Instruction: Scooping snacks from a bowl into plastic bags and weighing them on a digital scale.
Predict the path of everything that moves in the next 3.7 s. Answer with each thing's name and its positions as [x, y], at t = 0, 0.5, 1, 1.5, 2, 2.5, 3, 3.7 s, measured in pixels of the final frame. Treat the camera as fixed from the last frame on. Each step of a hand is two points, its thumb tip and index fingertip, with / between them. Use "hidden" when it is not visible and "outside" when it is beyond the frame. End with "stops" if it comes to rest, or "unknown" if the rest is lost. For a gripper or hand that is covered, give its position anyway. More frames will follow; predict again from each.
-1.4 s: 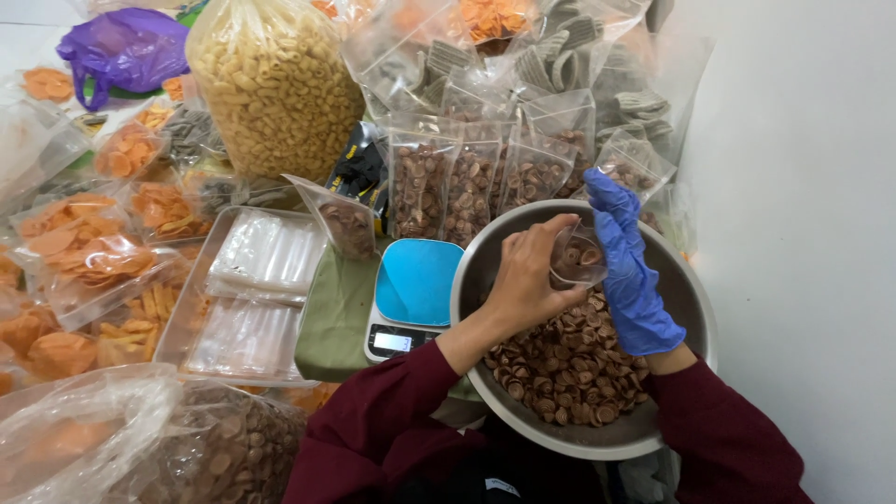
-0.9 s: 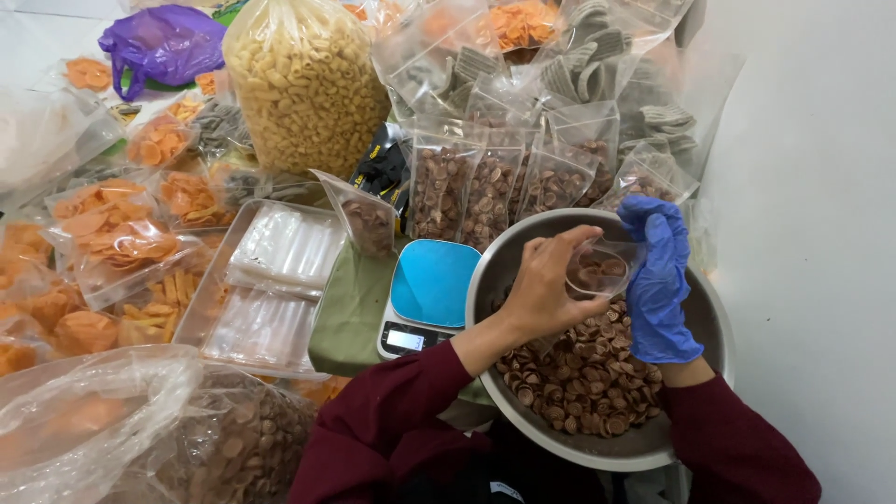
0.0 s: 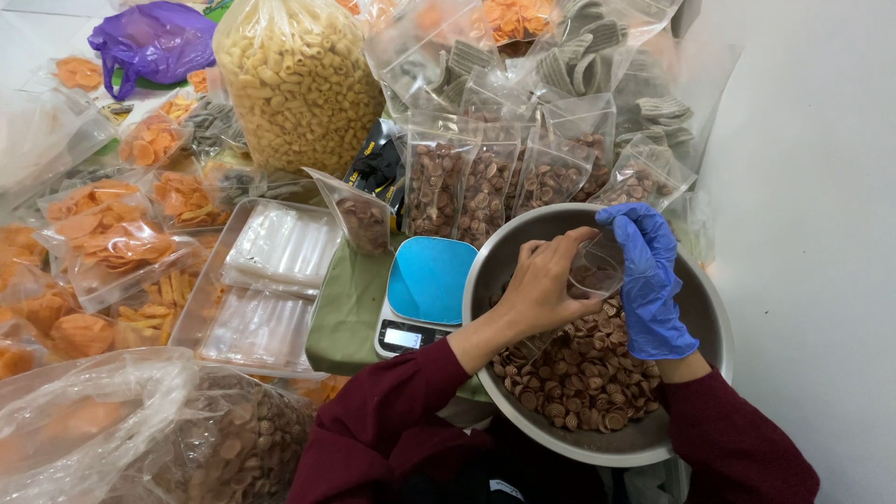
clear zip bag of brown snacks: [588, 276] [588, 277] [588, 278] [590, 276] [590, 276] [592, 272] [538, 234] [584, 208]
left hand: [594, 299]/[596, 231] [595, 299]/[595, 231] [596, 299]/[594, 231] [596, 301]/[595, 232] [599, 299]/[595, 232] [600, 292]/[591, 230] [584, 244]/[498, 177] [612, 264]/[577, 207]
right hand: [620, 217]/[609, 216] [617, 218]/[607, 216] [616, 219]/[606, 218] [618, 218]/[607, 217] [617, 217]/[606, 217] [635, 214]/[615, 211] [522, 317]/[548, 231] [565, 255]/[583, 203]

